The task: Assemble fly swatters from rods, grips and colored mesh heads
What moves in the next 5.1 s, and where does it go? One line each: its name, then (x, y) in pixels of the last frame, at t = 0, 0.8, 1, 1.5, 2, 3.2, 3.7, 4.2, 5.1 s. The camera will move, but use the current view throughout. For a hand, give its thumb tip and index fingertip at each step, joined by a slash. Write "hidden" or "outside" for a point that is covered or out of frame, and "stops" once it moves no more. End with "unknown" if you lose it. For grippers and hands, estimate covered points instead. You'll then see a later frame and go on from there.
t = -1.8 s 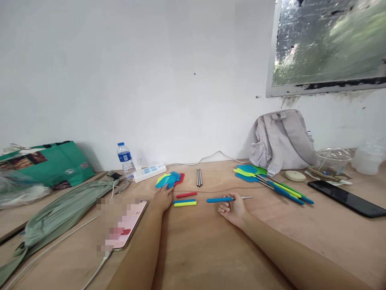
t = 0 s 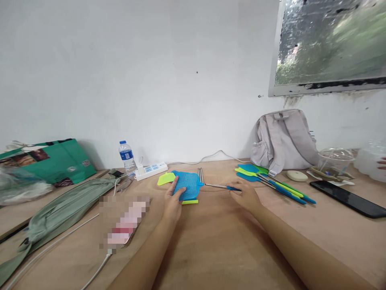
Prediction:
telescopic metal rod with blue grip: (226, 188) (226, 189) (228, 189) (231, 194) (231, 198) (225, 196) (222, 198) (223, 192) (214, 195)
blue mesh swatter head: (188, 185) (188, 186) (187, 187) (191, 195) (190, 195) (182, 179) (178, 189) (165, 187) (150, 188)
left hand: (185, 187)/(178, 176) (186, 187)/(178, 176) (186, 187)/(174, 175) (196, 195)/(190, 186) (196, 197)/(186, 186) (197, 195)/(203, 188) (192, 196)/(201, 193) (180, 192)/(186, 191) (203, 196)/(202, 194)
right hand: (232, 192)/(224, 187) (233, 193)/(223, 189) (233, 192)/(225, 189) (236, 198)/(231, 195) (232, 201)/(231, 202) (226, 197)/(224, 202) unknown

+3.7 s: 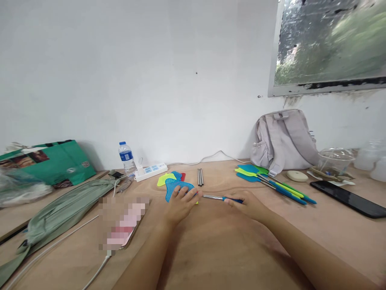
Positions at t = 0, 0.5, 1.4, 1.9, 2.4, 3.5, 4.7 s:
telescopic metal rod with blue grip: (223, 198) (223, 193) (214, 196) (213, 199) (211, 195) (207, 191) (204, 193)
blue mesh swatter head: (178, 190) (165, 187) (151, 189) (145, 189) (134, 190) (112, 192) (76, 198)
left hand: (192, 197)/(201, 194) (180, 192)/(186, 192) (203, 196)/(202, 194) (198, 198)/(203, 197) (185, 194)/(191, 194) (164, 192)/(166, 194) (192, 193)/(199, 192)

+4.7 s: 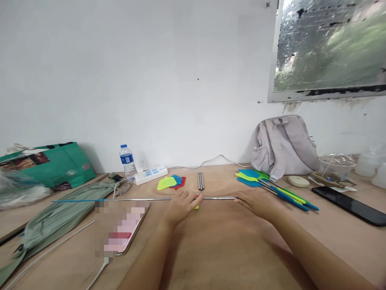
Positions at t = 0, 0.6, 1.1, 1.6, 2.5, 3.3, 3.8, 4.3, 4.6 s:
telescopic metal rod with blue grip: (205, 198) (202, 198) (209, 187) (217, 187) (220, 189) (224, 193) (221, 200) (224, 202) (225, 192)
blue mesh swatter head: (75, 201) (79, 200) (112, 177) (123, 185) (132, 189) (154, 186) (162, 189) (163, 192) (169, 178)
left hand: (193, 198)/(200, 197) (190, 198)/(195, 198) (180, 189)/(176, 176) unknown
right hand: (236, 200)/(233, 200) (236, 199)/(236, 201) (248, 192)/(246, 190) (264, 189)/(267, 188) (264, 193)/(265, 190) (245, 200)/(245, 196) (237, 207)/(238, 202) (237, 210)/(237, 204) (241, 202)/(239, 199)

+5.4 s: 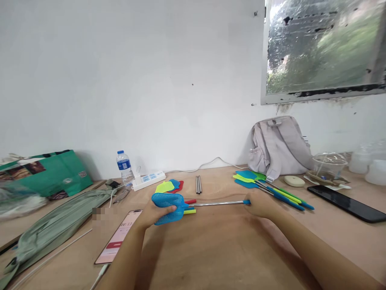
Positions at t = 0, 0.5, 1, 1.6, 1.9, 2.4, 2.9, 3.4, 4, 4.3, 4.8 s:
telescopic metal rod with blue grip: (230, 202) (230, 202) (228, 206) (233, 189) (274, 188) (272, 191) stops
blue mesh swatter head: (170, 208) (178, 209) (186, 210) (199, 174) (246, 175) stops
telescopic metal rod: (200, 184) (200, 184) (200, 184) (200, 184) (200, 184) (200, 184) (198, 184) (201, 188) (223, 192) (217, 206) (214, 207)
neon yellow grip: (189, 212) (189, 212) (189, 212) (189, 212) (189, 212) (189, 212) (189, 212) (180, 214) (183, 217) (182, 217) (185, 215)
left hand: (176, 208)/(175, 198) (183, 209)/(183, 199) (193, 210)/(191, 203) (156, 190)/(161, 189) (162, 195)/(162, 198) (182, 200)/(185, 201) (176, 202)/(182, 199) (187, 212)/(192, 208) (193, 218)/(197, 212) (194, 218)/(198, 213) (193, 212)/(197, 211)
right hand: (249, 204)/(251, 208) (244, 203)/(243, 206) (237, 209)/(236, 212) (239, 194)/(234, 191) (264, 186)/(263, 181) (219, 208)/(213, 207) (203, 193)/(199, 192) (207, 195)/(207, 193) (212, 197)/(215, 197) (211, 201)/(209, 207) (209, 203)/(210, 205)

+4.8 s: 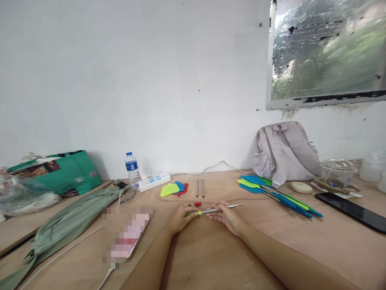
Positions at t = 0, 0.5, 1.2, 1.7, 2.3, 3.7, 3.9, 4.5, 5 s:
telescopic metal rod: (222, 209) (227, 206) (223, 210) (240, 202) (246, 201) (223, 196) (222, 197) (221, 201) (222, 203)
neon yellow grip: (195, 213) (204, 211) (207, 213) (219, 195) (225, 196) (238, 202) stops
neon yellow mesh swatter head: (169, 189) (169, 189) (169, 189) (169, 189) (176, 199) hidden (189, 196) (193, 199) (193, 199)
left hand: (199, 214)/(203, 213) (208, 214)/(212, 210) (209, 213)/(208, 210) (175, 198)/(174, 189) (173, 203)/(175, 201) unknown
right hand: (214, 206)/(216, 207) (227, 197)/(221, 205) (216, 207)/(213, 211) (226, 198)/(228, 198) (228, 201)/(232, 200) (232, 203)/(228, 200) (231, 204)/(226, 201) (230, 207)/(226, 204) (233, 207)/(232, 207)

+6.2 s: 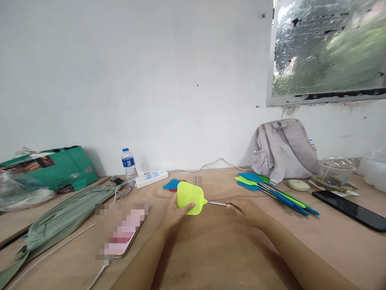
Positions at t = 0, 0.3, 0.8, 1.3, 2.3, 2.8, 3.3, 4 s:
telescopic metal rod: (218, 204) (218, 205) (217, 209) (215, 206) (212, 204) (209, 198) (207, 204) (204, 201)
neon yellow grip: (235, 207) hidden hidden hidden (229, 208) (235, 202) (227, 206) (223, 204)
neon yellow mesh swatter head: (191, 198) (191, 198) (190, 200) (189, 196) (177, 196) (163, 191) (153, 200) (146, 194)
left hand: (195, 203)/(190, 192) (195, 202)/(187, 190) (193, 202)/(186, 192) (192, 199)/(182, 186) (192, 204)/(201, 203) (179, 197)/(183, 196) (200, 208)/(209, 202) (192, 204)/(201, 200)
right hand: (228, 207)/(227, 212) (227, 208)/(229, 216) (225, 209)/(228, 219) (223, 209)/(225, 217) (220, 209)/(213, 206) (230, 203)/(227, 203) (223, 208)/(218, 206) (219, 207)/(213, 205)

